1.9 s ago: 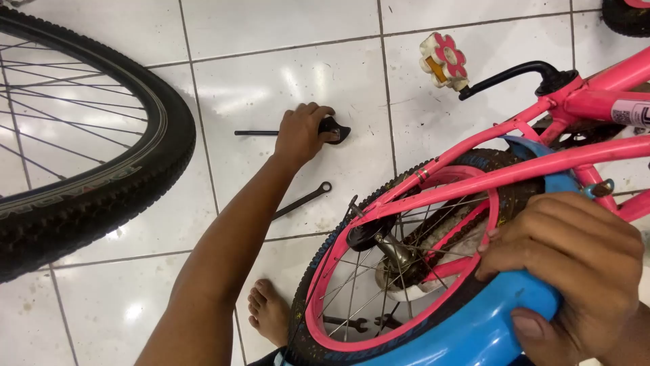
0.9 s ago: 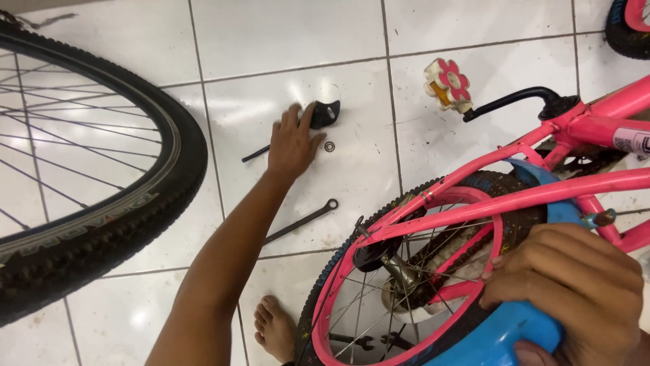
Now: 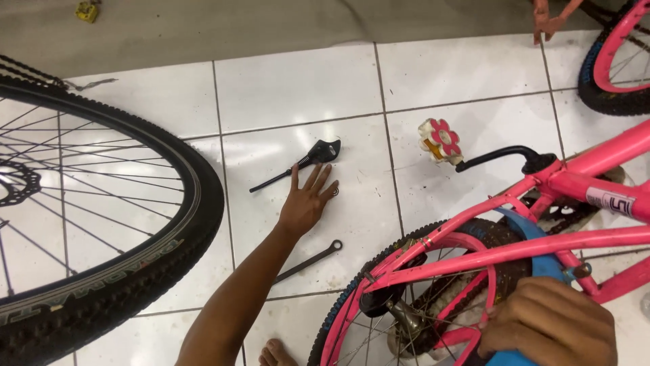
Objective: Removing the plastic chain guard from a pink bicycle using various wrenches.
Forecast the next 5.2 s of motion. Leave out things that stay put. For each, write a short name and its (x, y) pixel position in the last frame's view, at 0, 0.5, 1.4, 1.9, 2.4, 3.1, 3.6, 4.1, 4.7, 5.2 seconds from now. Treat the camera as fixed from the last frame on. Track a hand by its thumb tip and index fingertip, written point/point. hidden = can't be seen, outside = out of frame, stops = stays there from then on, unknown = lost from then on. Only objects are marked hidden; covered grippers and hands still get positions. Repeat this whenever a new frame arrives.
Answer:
pink bicycle with blue fender: (508, 247) (495, 237) (572, 310) (565, 322) (530, 283) (535, 319) (542, 333) (523, 306) (534, 306) (532, 300)
left hand: (329, 200)/(336, 181) (332, 175)/(332, 163) outside/(450, 355) outside/(440, 329) outside/(405, 335) outside/(370, 354) outside/(376, 363) outside/(380, 341) outside/(397, 344) (403, 365)/(395, 332)
right hand: (473, 343)/(492, 359) (471, 358)/(479, 337) outside/(473, 355) outside/(460, 358) outside/(463, 319) outside/(455, 344) outside/(459, 335) outside/(499, 325) (390, 341)/(369, 328) (396, 319)/(378, 316)

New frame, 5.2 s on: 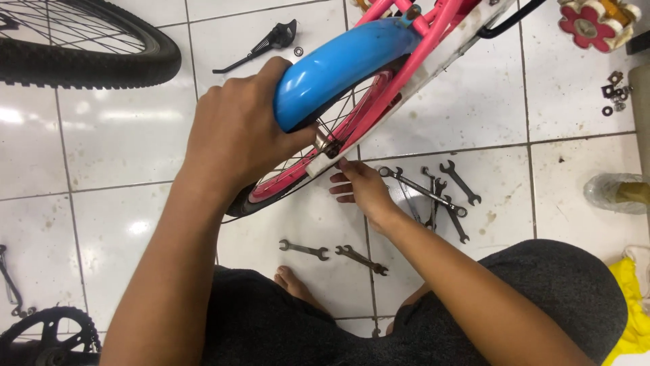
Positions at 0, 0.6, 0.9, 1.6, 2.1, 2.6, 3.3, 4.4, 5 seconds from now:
pink bicycle with blue fender: (396, 39) (388, 49) (390, 56) (366, 76) (363, 85) (356, 84) (345, 90) (339, 91) (349, 82)
dark open-end wrench: (460, 182) (460, 182) (460, 182) (460, 182) (460, 182) (460, 182) (460, 182) (481, 164) (488, 164)
left hand: (308, 129)/(283, 71) (311, 120)/(286, 56) (313, 119)/(295, 42) (315, 117)/(291, 56) (317, 112)/(289, 53) (306, 115)/(283, 42) (306, 111)/(277, 46) (295, 113)/(259, 49) (288, 120)/(268, 44)
right hand: (345, 162)/(335, 170) (383, 185)/(383, 182) (364, 161)/(349, 176) (347, 154)/(337, 168) (361, 187)/(354, 189) (443, 206)/(435, 180) (440, 193)/(433, 172) (456, 182)/(465, 168) (452, 186)/(466, 180)

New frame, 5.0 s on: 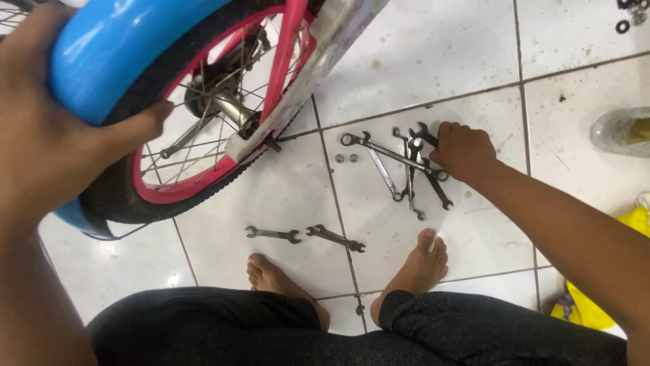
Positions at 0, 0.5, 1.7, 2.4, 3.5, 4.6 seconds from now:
pink bicycle with blue fender: (239, 46) (240, 35) (225, 31) (233, 27) (234, 21) (239, 13)
dark open-end wrench: (435, 142) (399, 135) (260, 178) (266, 178) (288, 164) (279, 166)
small metal axle nut: (271, 142) (271, 142) (282, 147) (287, 147) (291, 142) (294, 143)
left hand: (164, 113)/(70, 8) (178, 117)/(93, 6) (194, 121)/(97, 8) (193, 111)/(102, 2) (189, 115)/(102, 2) (194, 113)/(105, 1)
right hand: (436, 151)/(454, 141) (403, 144)/(405, 114) (281, 169)/(263, 180) (286, 164)/(269, 176) (295, 151)/(281, 152) (292, 152)/(283, 174)

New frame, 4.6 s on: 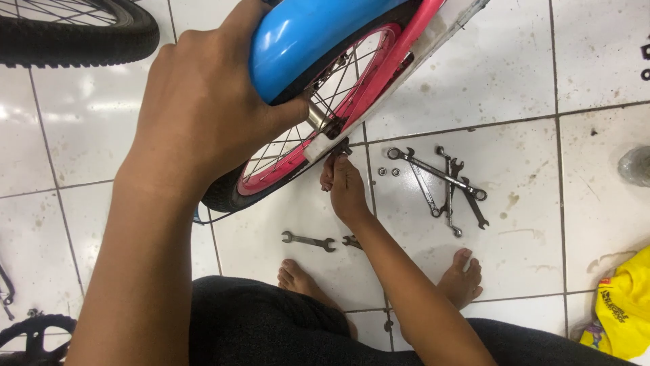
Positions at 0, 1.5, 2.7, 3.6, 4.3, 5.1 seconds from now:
dark open-end wrench: (332, 167) (339, 165) (380, 154) hidden hidden hidden
left hand: (302, 103)/(268, 0) (304, 103)/(272, 19) (302, 111)/(266, 9) (305, 115)/(265, 26) (300, 116)/(267, 33) (297, 116)/(262, 33)
right hand: (342, 156)/(329, 176) (337, 165)/(327, 174) (369, 147)/(364, 148) (346, 153)/(349, 159) (351, 147)/(341, 161) (346, 153)/(345, 167)

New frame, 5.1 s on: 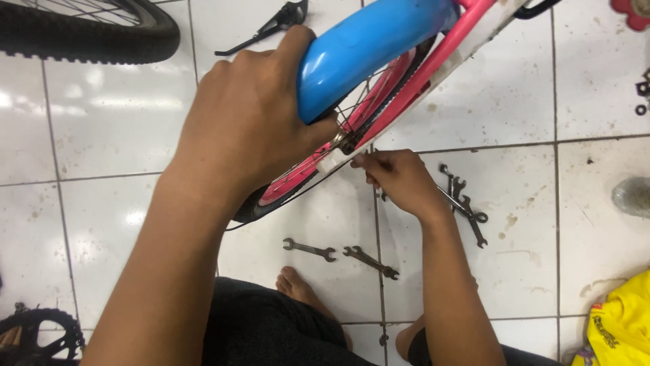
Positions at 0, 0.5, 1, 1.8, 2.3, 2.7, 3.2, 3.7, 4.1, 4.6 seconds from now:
pink bicycle with blue fender: (414, 30) (411, 35) (414, 36) (408, 39) (411, 40) (411, 40) (413, 41) (411, 40) stops
left hand: (324, 120)/(302, 39) (327, 121)/(303, 40) (329, 120)/(306, 38) (324, 113)/(302, 12) (326, 119)/(306, 24) (326, 120)/(306, 19) (330, 119)/(308, 29) (330, 119)/(308, 28) (328, 120)/(304, 29) (328, 124)/(301, 26)

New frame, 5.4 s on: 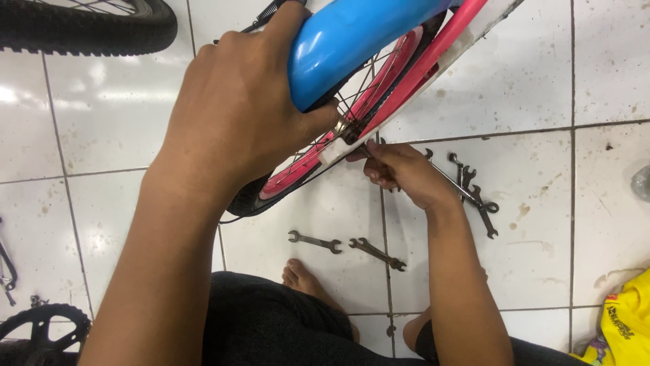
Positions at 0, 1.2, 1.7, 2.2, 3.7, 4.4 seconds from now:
pink bicycle with blue fender: (409, 22) (409, 23) (410, 22) (422, 5) outside outside
small metal axle nut: (364, 149) (362, 149) (358, 150) (356, 147) (349, 158) (350, 156)
left hand: (330, 109)/(302, 11) (328, 112)/(299, 9) (320, 104)/outside (314, 104)/outside (316, 124)/(275, 46) (314, 125)/(276, 43)
right hand: (371, 144)/(353, 160) (366, 156)/(366, 158) (364, 150)/(362, 169) (355, 154)/(368, 156) (351, 164)/(360, 159) (355, 150)/(347, 163)

